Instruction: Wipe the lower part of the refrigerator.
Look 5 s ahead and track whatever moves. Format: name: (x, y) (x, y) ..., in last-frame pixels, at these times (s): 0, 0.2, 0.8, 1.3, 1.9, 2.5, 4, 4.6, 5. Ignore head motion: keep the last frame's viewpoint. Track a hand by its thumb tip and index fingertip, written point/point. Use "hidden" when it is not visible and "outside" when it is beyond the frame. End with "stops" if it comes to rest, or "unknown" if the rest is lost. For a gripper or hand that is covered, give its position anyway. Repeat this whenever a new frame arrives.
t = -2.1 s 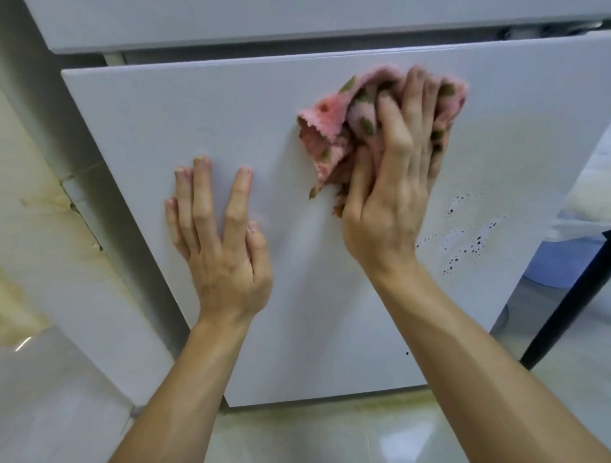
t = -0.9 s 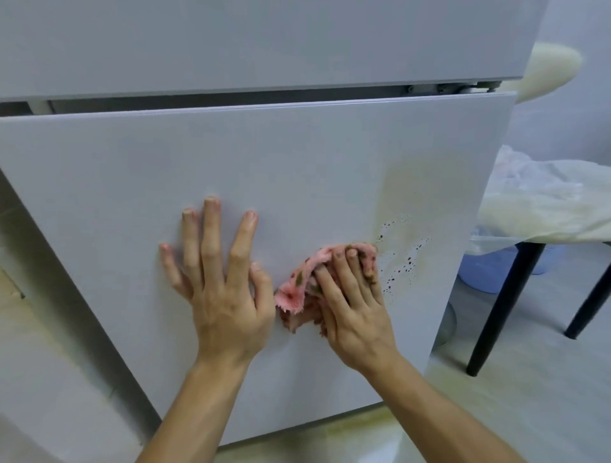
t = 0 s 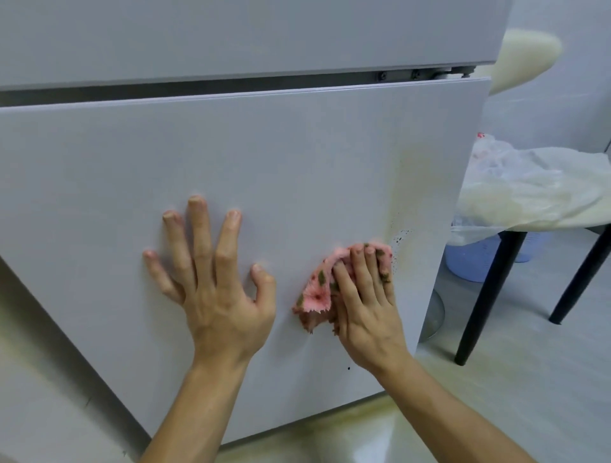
pink leaf-patterned cleaning cloth: (340, 284) (362, 184) (365, 278) (401, 117) (410, 212) (424, 252) (367, 292) (362, 195) (291, 329)
left hand: (250, 262)/(223, 209) (255, 263)/(227, 208) (273, 258)/(251, 204) (274, 259)/(254, 205) (300, 249)/(287, 192) (298, 250)/(285, 194) (296, 250)/(285, 195) (252, 268)/(232, 210) (217, 276)/(196, 222)
right hand: (340, 288)/(344, 249) (363, 191)/(377, 145) (362, 284)/(374, 249) (399, 134)/(421, 84) (408, 215)/(426, 176) (411, 251)/(463, 220) (355, 304)/(371, 268) (347, 203)/(384, 168) (294, 342)/(275, 318)

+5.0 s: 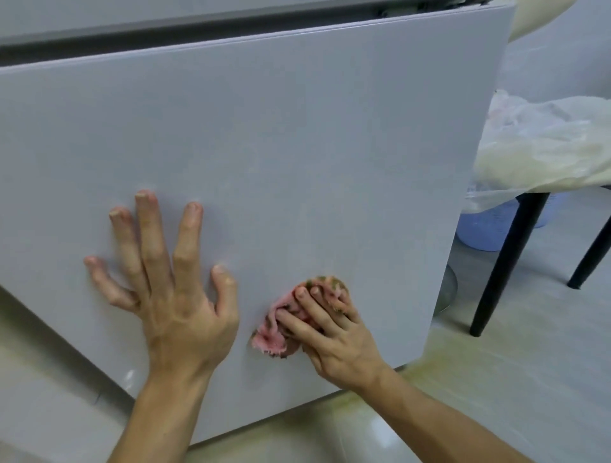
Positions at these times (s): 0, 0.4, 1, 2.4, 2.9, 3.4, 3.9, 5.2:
pink leaf-patterned cleaning cloth: (298, 313) (284, 205) (249, 334) (89, 224) (120, 329) (33, 255) (77, 354) (125, 346)
left hand: (212, 263)/(181, 204) (195, 267)/(161, 215) (157, 278)/(120, 225) (92, 307)/(21, 257) (77, 333)/outside (72, 336)/outside (38, 369)/(7, 299) (39, 326)/(95, 302)
right hand: (302, 326)/(280, 302) (283, 215)/(275, 169) (270, 340)/(225, 324) (90, 237)/(66, 188) (150, 335)/(89, 314) (47, 270)/(6, 231) (106, 357)/(62, 311) (116, 255)/(116, 304)

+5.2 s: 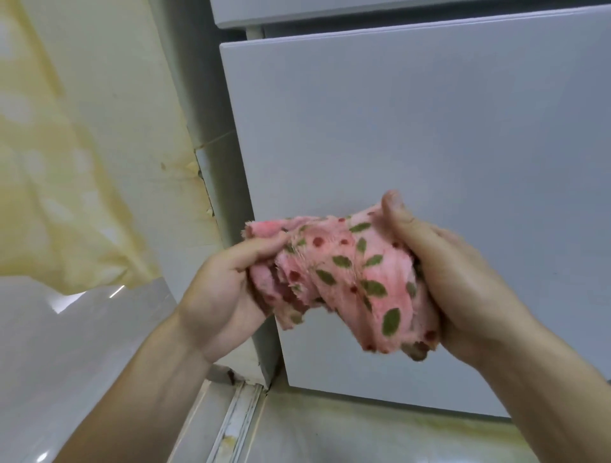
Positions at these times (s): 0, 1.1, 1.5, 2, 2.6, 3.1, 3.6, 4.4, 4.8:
pink leaf-patterned cleaning cloth: (348, 277) (305, 284) (274, 269) (283, 313) (288, 285) (264, 282) (274, 282) (366, 329) (300, 316)
left hand: (289, 239)/(324, 235) (235, 198)/(261, 195) (254, 192)/(287, 185) (219, 177)/(254, 194) (151, 189)/(166, 208) (157, 201)/(157, 201) (173, 217)/(176, 211) (346, 308)/(354, 284) (296, 239)/(319, 237)
right hand: (390, 198)/(345, 241) (359, 237)/(351, 255) (296, 319)/(299, 290) (326, 281)/(327, 309) (372, 225)/(325, 246) (361, 217)/(353, 195) (364, 229)/(366, 197) (326, 202)/(329, 183) (352, 218)/(388, 243)

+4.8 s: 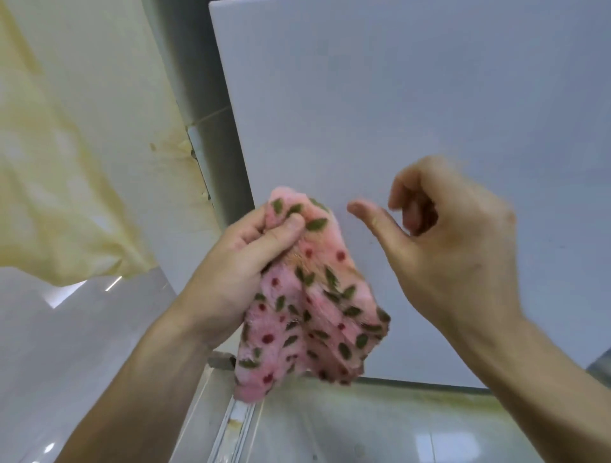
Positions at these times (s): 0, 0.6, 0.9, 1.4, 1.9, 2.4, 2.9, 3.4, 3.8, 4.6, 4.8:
pink leaf-patterned cleaning cloth: (307, 298) (301, 272) (304, 269) (315, 245) (316, 233) (301, 198) (282, 111) (303, 243) (278, 165) (363, 215) (372, 288)
left hand: (300, 218)/(324, 216) (276, 241)/(266, 215) (269, 248)/(263, 200) (267, 184)/(355, 210) (295, 200)/(320, 210) (216, 176)/(200, 139) (212, 183)/(165, 141) (214, 185)/(169, 141) (210, 183)/(167, 143) (269, 203)/(230, 157) (290, 211)/(247, 162)
right hand: (359, 194)/(397, 219) (338, 216)/(360, 211) (336, 229)/(345, 226) (330, 186)/(296, 214) (322, 224)/(316, 206) (292, 209)/(289, 168) (237, 134)/(252, 77) (298, 259)/(285, 216) (264, 186)/(255, 138) (351, 229)/(345, 190) (376, 300)/(354, 274)

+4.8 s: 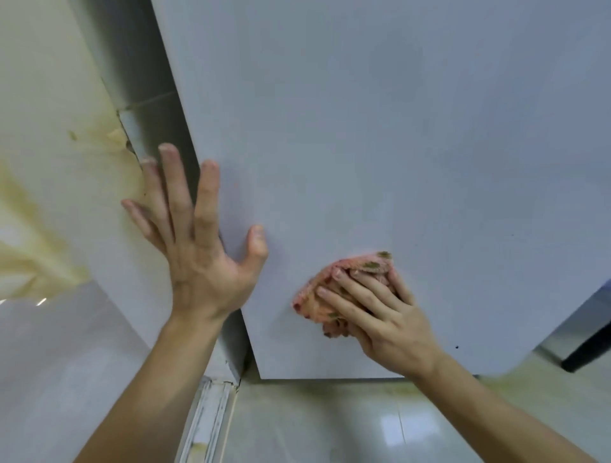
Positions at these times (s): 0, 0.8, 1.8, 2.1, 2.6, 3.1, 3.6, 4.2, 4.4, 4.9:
pink leaf-patterned cleaning cloth: (344, 291) (387, 286) (424, 236) (458, 192) (460, 208) (421, 286) (491, 160) (491, 210) (543, 129) (482, 260)
left hand: (253, 213)/(198, 156) (308, 233)/(290, 167) (344, 236)/(333, 172) (355, 232)/(354, 166) (356, 232)/(358, 168) (355, 232)/(358, 166) (363, 234)/(367, 169) (385, 237)/(397, 178) (397, 230)/(406, 171) (401, 234)/(405, 171)
right hand: (348, 303)/(325, 278) (381, 299)/(370, 267) (409, 254)/(425, 204) (437, 206)/(469, 154) (438, 221)/(469, 164) (414, 299)/(413, 264) (472, 177)/(514, 118) (470, 215)/(506, 157) (515, 150)/(570, 85) (465, 269)/(485, 223)

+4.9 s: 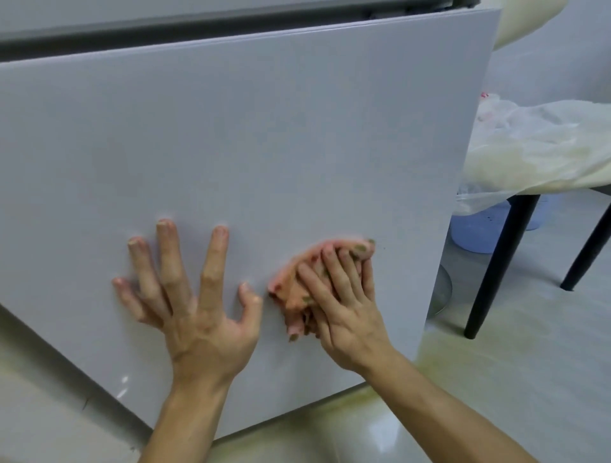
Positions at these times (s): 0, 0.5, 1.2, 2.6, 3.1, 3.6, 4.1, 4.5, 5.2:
pink leaf-patterned cleaning cloth: (320, 282) (363, 273) (402, 229) (394, 153) (341, 263) (249, 286) (238, 225) (189, 340) (86, 300)
left hand: (240, 278)/(214, 224) (283, 264)/(258, 212) (297, 264)/(275, 200) (303, 269)/(269, 205) (268, 288)/(226, 225) (219, 312)/(122, 245) (198, 341)/(96, 279) (166, 343)/(65, 298) (121, 341)/(6, 304)
right hand: (315, 290)/(307, 251) (356, 284)/(357, 248) (395, 240)/(411, 193) (382, 167)/(424, 124) (329, 276)/(320, 244) (234, 299)/(222, 263) (230, 237)/(233, 189) (188, 348)/(158, 324) (95, 309)/(53, 277)

